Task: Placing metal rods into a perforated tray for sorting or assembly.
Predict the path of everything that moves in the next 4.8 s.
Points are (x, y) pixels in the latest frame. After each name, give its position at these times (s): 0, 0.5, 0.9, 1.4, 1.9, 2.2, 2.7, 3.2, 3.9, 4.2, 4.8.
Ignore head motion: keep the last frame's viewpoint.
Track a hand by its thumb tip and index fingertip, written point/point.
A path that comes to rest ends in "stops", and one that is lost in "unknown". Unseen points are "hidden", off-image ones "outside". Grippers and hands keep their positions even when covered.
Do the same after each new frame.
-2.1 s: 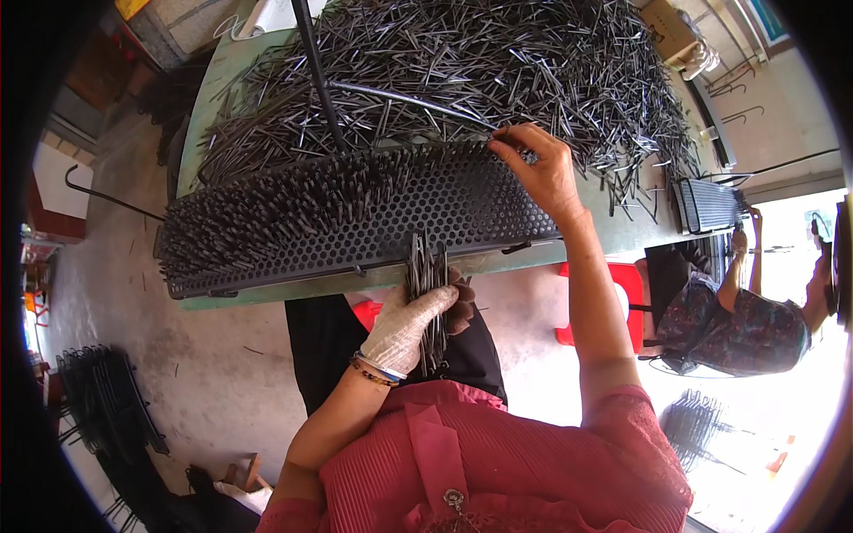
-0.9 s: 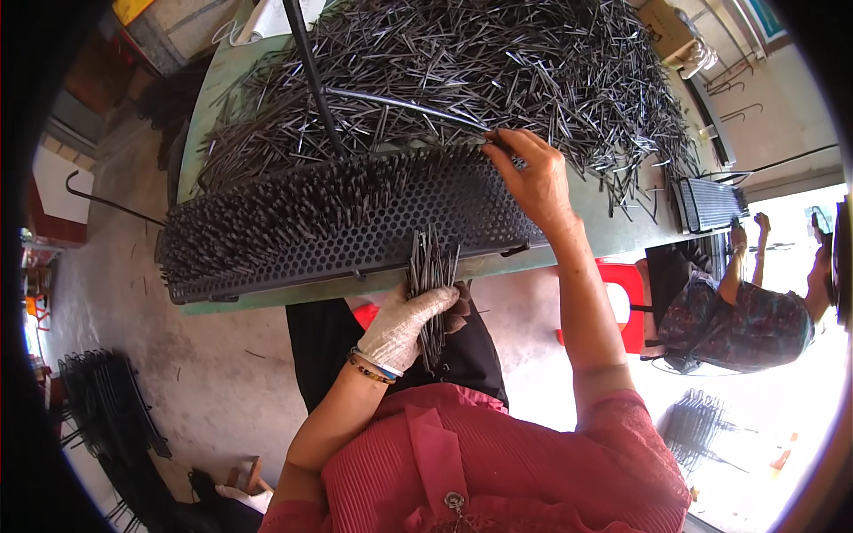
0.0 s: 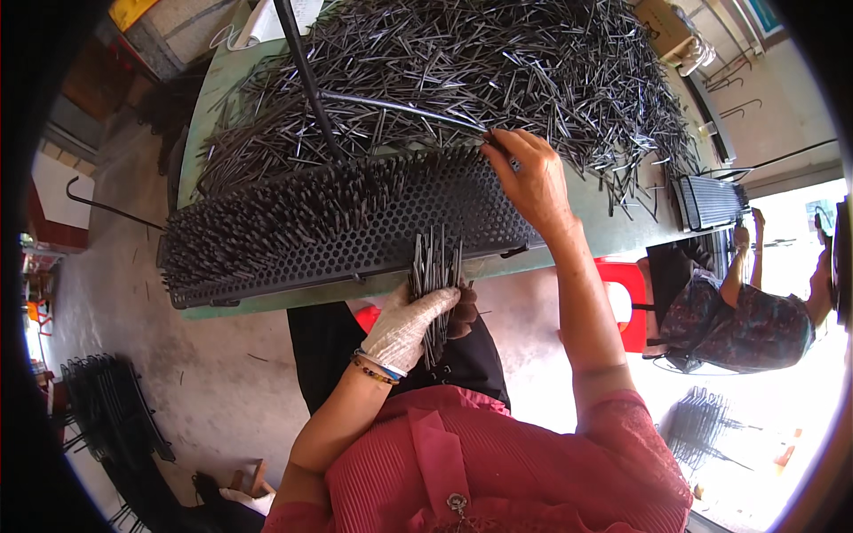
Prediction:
few thin dark metal rods: hidden hidden hidden hidden hidden hidden hidden hidden (472, 243) (528, 155) (523, 138)
left hand: (453, 293)/(459, 285) (452, 290)/(458, 283) (453, 293)/(458, 284) (452, 292)/(454, 281) (450, 294)/(453, 283) (451, 288)/(456, 276) (463, 284)/(470, 274) stops
right hand: (490, 150)/(495, 137) (492, 148)/(498, 140) (495, 145)/(501, 141) (485, 154)/(491, 146) (484, 155)/(488, 147) (495, 152)/(494, 133) (504, 146)/(513, 105) (498, 159)/(492, 128) (480, 218)/(473, 224) (547, 144)/(539, 139) (530, 130)/(530, 121)

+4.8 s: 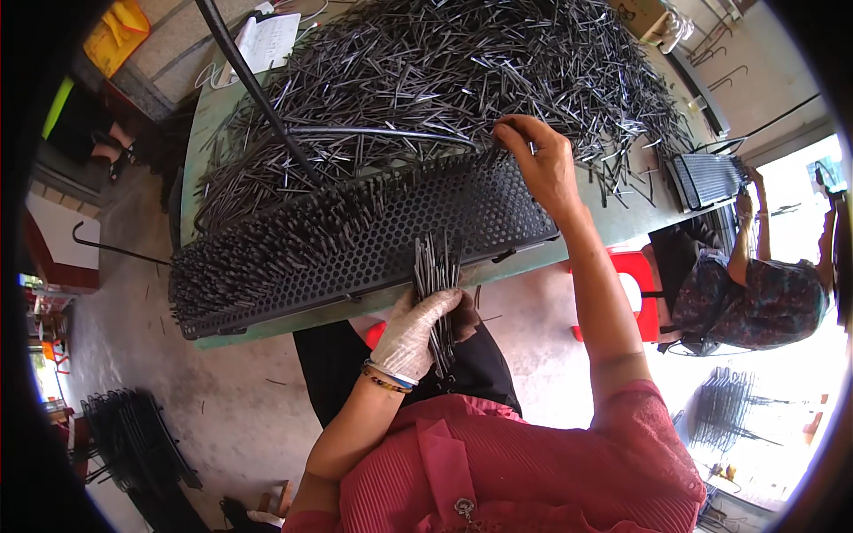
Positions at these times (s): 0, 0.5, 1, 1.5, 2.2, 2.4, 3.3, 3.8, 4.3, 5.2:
bundle of thin dark metal rods: (439, 297) (439, 299) (441, 299) (441, 297) (450, 300) (452, 297) (443, 293) (447, 296) (454, 289) (457, 292)
few thin dark metal rods: (496, 141) (482, 144) (479, 148) (479, 151) hidden hidden hidden hidden hidden hidden
few thin dark metal rods: hidden hidden hidden hidden (470, 249) (516, 165) (498, 155) hidden hidden hidden
few thin dark metal rods: hidden hidden hidden hidden hidden hidden hidden (489, 244) (520, 143) hidden
left hand: (451, 291)/(458, 281) (452, 294)/(457, 280) (455, 296)/(462, 284) (454, 296)/(461, 281) (466, 302)/(471, 285) (467, 296)/(473, 284) (463, 291)/(470, 285) (465, 291)/(472, 283) (468, 290)/(477, 281) (479, 298)/(477, 297)
right hand: (501, 132)/(501, 123) (486, 148)/(488, 133) (484, 147)/(491, 140) (484, 152)/(493, 144) (475, 217)/(469, 223) (530, 147)/(522, 142) (499, 165)/(504, 156) (505, 202)/(499, 197) (525, 131)/(528, 118) (468, 230)/(466, 237)

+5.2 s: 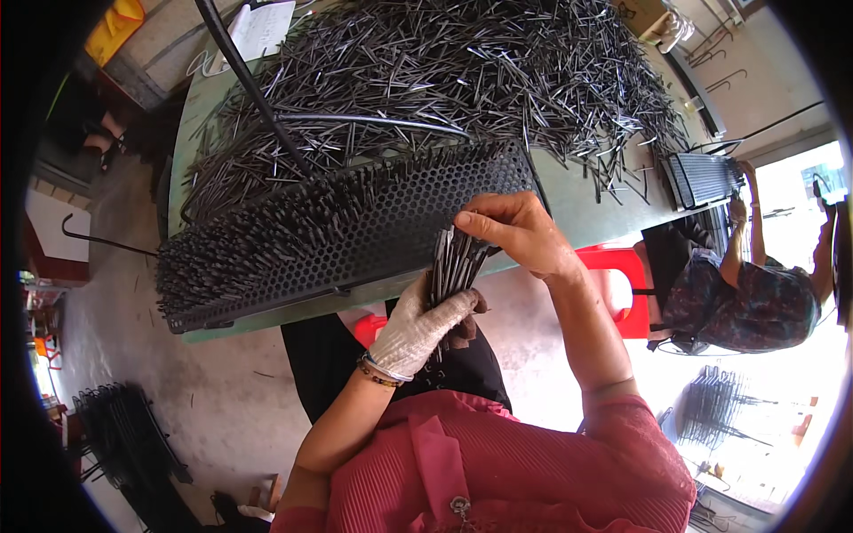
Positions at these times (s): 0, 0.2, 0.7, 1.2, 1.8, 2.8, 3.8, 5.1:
bundle of thin dark metal rods: (448, 286) (447, 287) (447, 289) (445, 290) (444, 292) (410, 292) stops
few thin dark metal rods: (465, 251) (471, 232) (533, 133) (500, 141) (508, 138) hidden hidden hidden
few thin dark metal rods: hidden hidden hidden hidden hidden (453, 197) (412, 154) (434, 142)
left hand: (471, 293)/(469, 291) (466, 291)/(466, 293) (464, 289)/(468, 293) (460, 288)/(467, 296) (462, 294)/(469, 296) (429, 288)/(437, 278) (429, 291)/(438, 280) (430, 288)/(436, 287)
right hand: (461, 223)/(458, 229) (488, 192)/(479, 201) (547, 116)/(545, 114) (510, 139)/(513, 129) (512, 133)/(515, 128) (467, 170)/(459, 173) (419, 155)/(421, 142) (439, 145)/(435, 137)

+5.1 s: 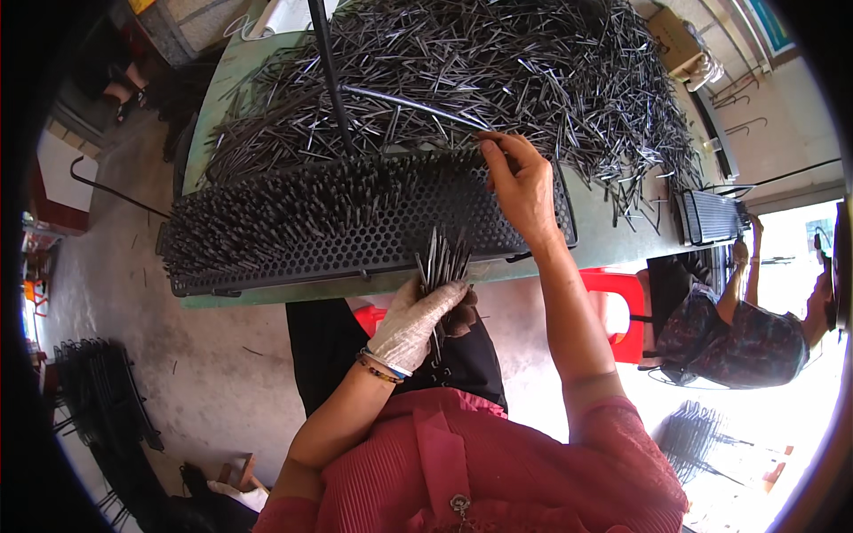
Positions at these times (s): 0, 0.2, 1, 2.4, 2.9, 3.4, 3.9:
few thin dark metal rods: hidden hidden (472, 245) (462, 243) (466, 249) (523, 163) (508, 148)
right hand: (486, 147)/(482, 139) (482, 153)/(480, 140) (475, 214)/(475, 222) (477, 210)/(483, 200) (462, 236)/(466, 232) (532, 151)/(530, 137) (521, 139)/(516, 127)

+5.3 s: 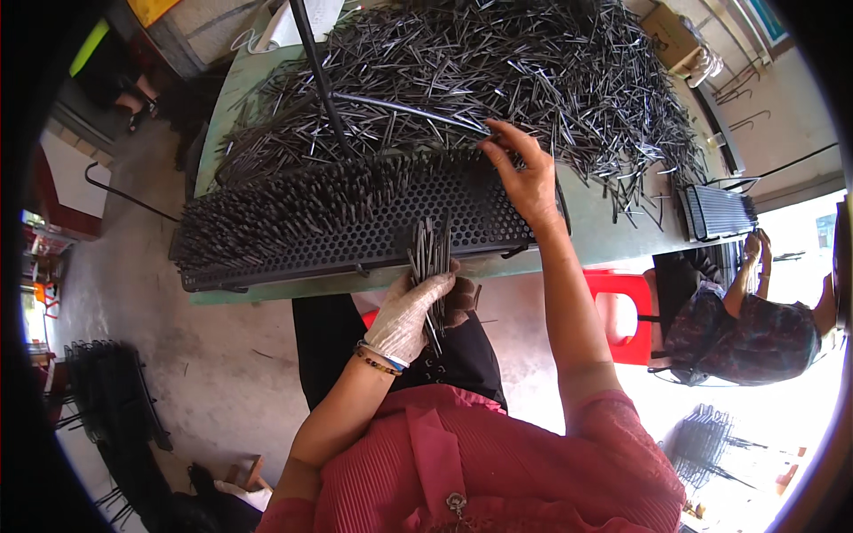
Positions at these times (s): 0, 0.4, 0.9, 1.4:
few thin dark metal rods: (484, 143) (473, 146) stops
right hand: (487, 148)/(490, 123) (477, 155)/(478, 136) (473, 154)/(474, 135) (478, 155)/(481, 137)

